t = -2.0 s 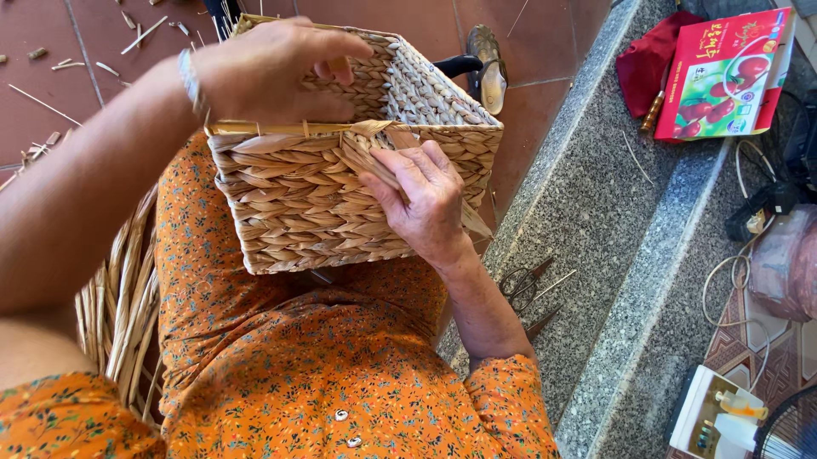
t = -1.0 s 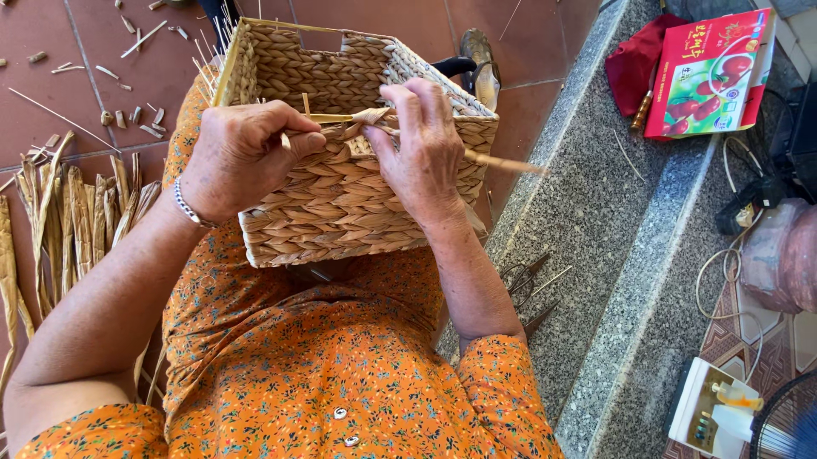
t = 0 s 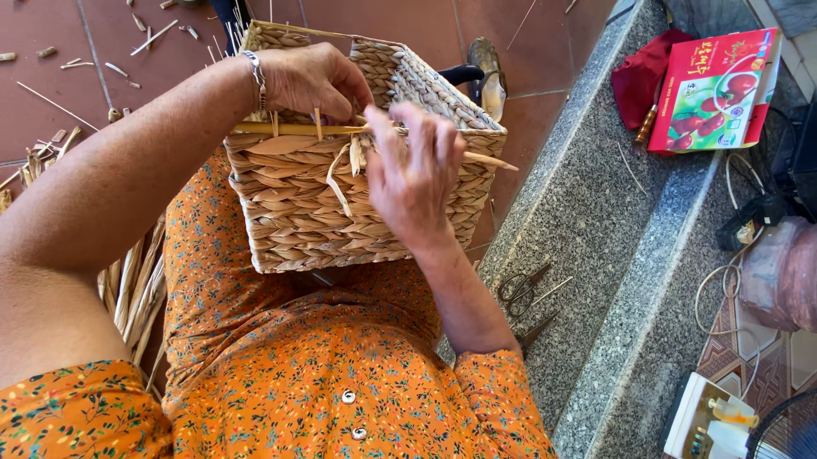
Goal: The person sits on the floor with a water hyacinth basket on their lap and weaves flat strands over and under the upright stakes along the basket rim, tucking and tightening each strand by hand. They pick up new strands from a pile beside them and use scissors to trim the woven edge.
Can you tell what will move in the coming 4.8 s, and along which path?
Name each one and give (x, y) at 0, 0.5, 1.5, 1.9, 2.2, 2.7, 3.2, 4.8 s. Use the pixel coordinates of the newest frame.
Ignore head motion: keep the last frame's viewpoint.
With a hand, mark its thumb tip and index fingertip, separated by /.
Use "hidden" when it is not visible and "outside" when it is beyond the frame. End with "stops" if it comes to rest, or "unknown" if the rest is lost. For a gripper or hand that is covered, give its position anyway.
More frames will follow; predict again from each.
thin water hyacinth strand: (483, 159) (348, 99) (286, 85) (311, 111) (286, 133) (277, 135) (280, 142) (335, 107)
left hand: (352, 120)/(374, 117) (328, 81)/(328, 81) (253, 36)/(256, 28) (270, 108)/(271, 101) (263, 132)/(270, 127) (267, 148)/(263, 128) (257, 132)/(245, 125) (358, 68)/(379, 40)
right hand: (362, 142)/(371, 108) (340, 165)/(353, 154) (330, 164)/(335, 145) (331, 165)/(335, 148) (329, 166)/(333, 150) (325, 164)/(332, 148) stops

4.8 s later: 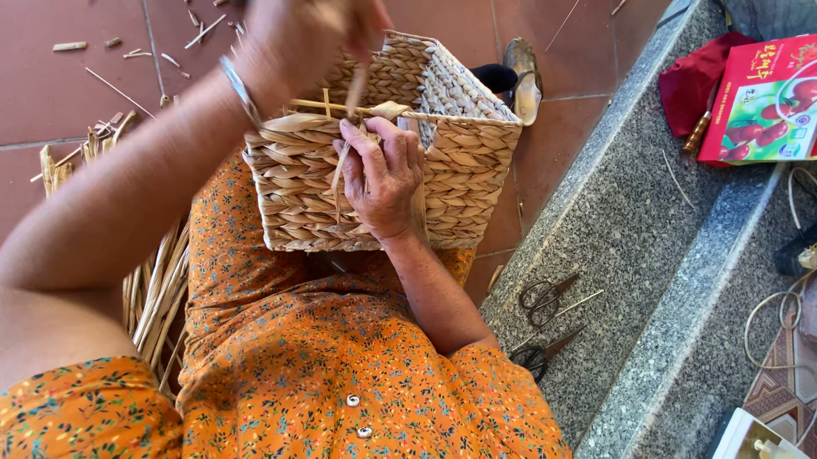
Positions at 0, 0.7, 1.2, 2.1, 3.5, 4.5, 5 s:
woven water hyacinth basket: (380, 143) (378, 135) (370, 138) (372, 124) (377, 140) stops
thin water hyacinth strand: (355, 89) (188, 122) (234, 102) (234, 102) (154, 150) (150, 156) (158, 179)
long thick water hyacinth strand: hidden hidden hidden (123, 188) (415, 169) (372, 139) (335, 118)
left hand: (376, 47)/(397, 17) (190, 118)/(197, 122) unknown
right hand: (338, 143)/(347, 126) (397, 119)/(395, 109) (439, 119)/(446, 108) (456, 123)/(461, 111) (366, 144)/(378, 138) (431, 109)/(416, 92) (348, 110)/(338, 112)

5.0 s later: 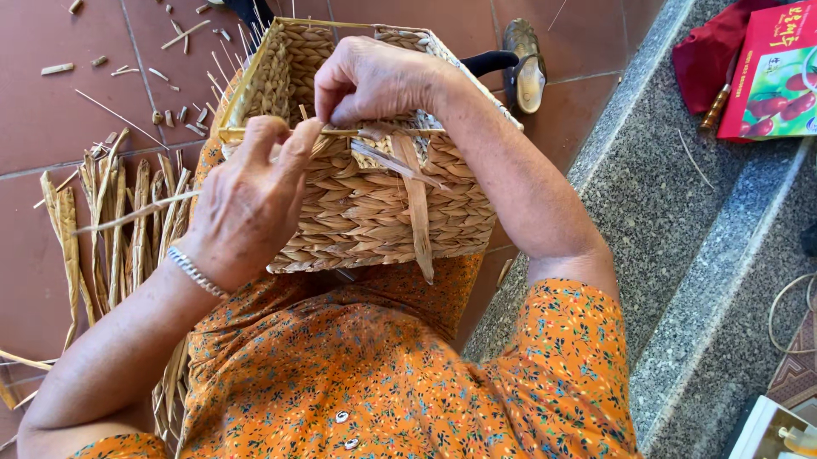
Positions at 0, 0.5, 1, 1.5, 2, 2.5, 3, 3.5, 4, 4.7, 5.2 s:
thin water hyacinth strand: (147, 209) (95, 215) (85, 223) hidden hidden hidden hidden hidden hidden hidden hidden
long thick water hyacinth strand: (325, 130) (293, 160) (283, 159) (176, 184) (214, 165) (221, 163) (209, 118) (319, 149) (372, 149) (306, 168) (303, 162)
left hand: (298, 176)/(313, 126) (237, 211)/(253, 172) (250, 191)/(261, 161) (317, 182)/(317, 135) (372, 149)/(388, 101) (359, 176)/(358, 162) (292, 114)/(304, 123) (276, 177)/(287, 159) (325, 129)/(316, 107) (300, 172)/(300, 129) (287, 179)/(293, 149)
right hand: (340, 118)/(329, 121) (393, 53)/(385, 50) (366, 137)/(355, 133) (383, 127)/(385, 139) (392, 147)/(382, 113) (428, 172)/(409, 127) (398, 159)/(403, 128) (348, 146)/(351, 133) (368, 150)/(354, 128) (337, 147)/(328, 135) (326, 140)/(333, 137)

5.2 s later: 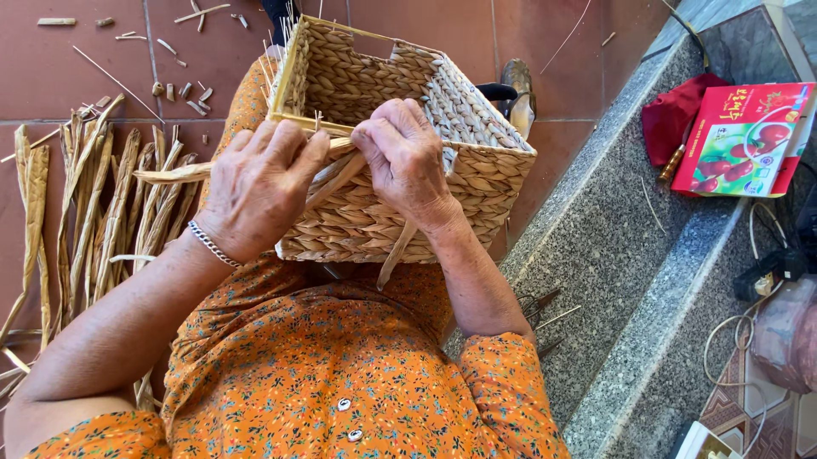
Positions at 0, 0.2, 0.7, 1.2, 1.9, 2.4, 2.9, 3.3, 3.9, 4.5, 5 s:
long thick water hyacinth strand: (325, 153) (317, 151) (267, 140) (275, 133) (253, 96) (280, 129) (287, 163) (269, 151) (277, 150) (303, 181) (288, 164)
left hand: (306, 167)/(319, 139) (305, 146)/(291, 136) (308, 210)/(294, 180) (253, 132)/(252, 120) (316, 145)/(312, 138) (274, 119)/(286, 92) (283, 154)/(271, 156) (271, 182)/(246, 166) (254, 152)/(251, 133) (294, 174)/(298, 156) (299, 126)/(313, 123)
right hand: (351, 136)/(359, 133) (351, 124)/(363, 119) (348, 133)/(338, 122) (334, 151)/(330, 129) (342, 133)/(336, 118) (320, 148)/(328, 132) (324, 131)/(335, 133) (311, 119)/(308, 109) (319, 164)/(312, 150) (323, 179)/(322, 165) (321, 182)/(325, 174)

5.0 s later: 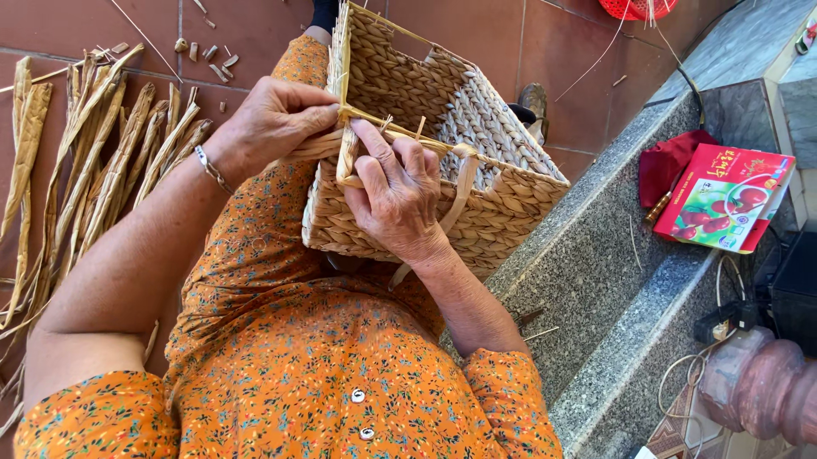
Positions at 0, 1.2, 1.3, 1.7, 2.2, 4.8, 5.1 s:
woven water hyacinth basket: (431, 150) (439, 154) (436, 153) (421, 150) (426, 151) (349, 148) (391, 155)
dark metal scissors: (529, 317) (529, 317) (529, 317) (529, 317) hidden (504, 334) (541, 278)
long thick water hyacinth strand: (319, 147) (306, 115) (303, 114) (290, 103) (300, 112) hidden hidden
left hand: (334, 111)/(346, 111) (253, 54)/(257, 56) (241, 76)/(249, 77) (240, 63)/(240, 32) (296, 94)/(288, 92) (221, 84)/(215, 68) (279, 100)/(268, 69)
right hand: (350, 170)/(359, 163) (378, 135)/(392, 85) (371, 133)/(377, 96) (359, 125)/(360, 102) (425, 132)/(430, 131) (507, 311)/(520, 320) (545, 275)/(542, 259)

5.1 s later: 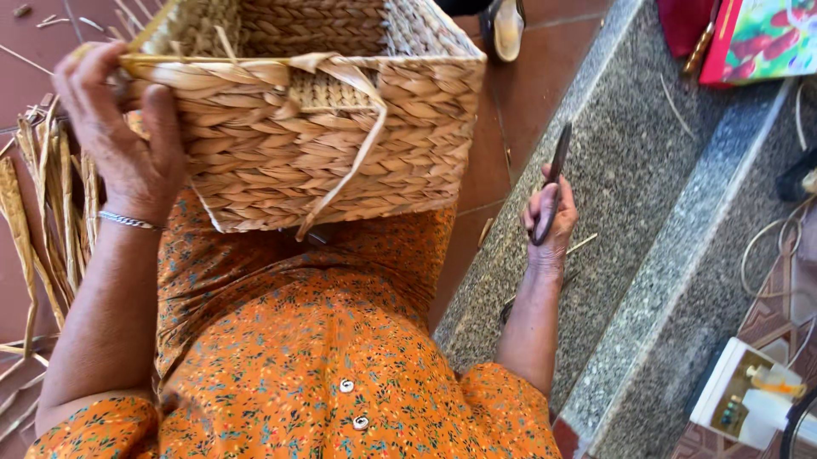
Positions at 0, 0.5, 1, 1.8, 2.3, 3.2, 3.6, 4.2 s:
woven water hyacinth basket: (313, 108) (329, 94) (322, 95) (326, 96) (315, 102) (329, 91) (324, 82) (328, 87)
dark metal scissors: (551, 189) (350, 102) (327, 91) (563, 172) (532, 269) (502, 255) stops
left hand: (147, 92)/(119, 61) (208, 94)/(157, 57) (216, 95)/(162, 56) (161, 84)/(159, 60) (139, 80)/(131, 67) (163, 87)/(158, 75) (220, 90)/(226, 68) (232, 126)/(242, 92)
right hand: (549, 185)/(546, 167) (337, 155)/(355, 62) (327, 139)/(334, 48) (552, 159)/(561, 157) (518, 252)/(552, 254) (406, 135)/(410, 125) (277, 102)/(268, 62) (284, 107)/(259, 81)

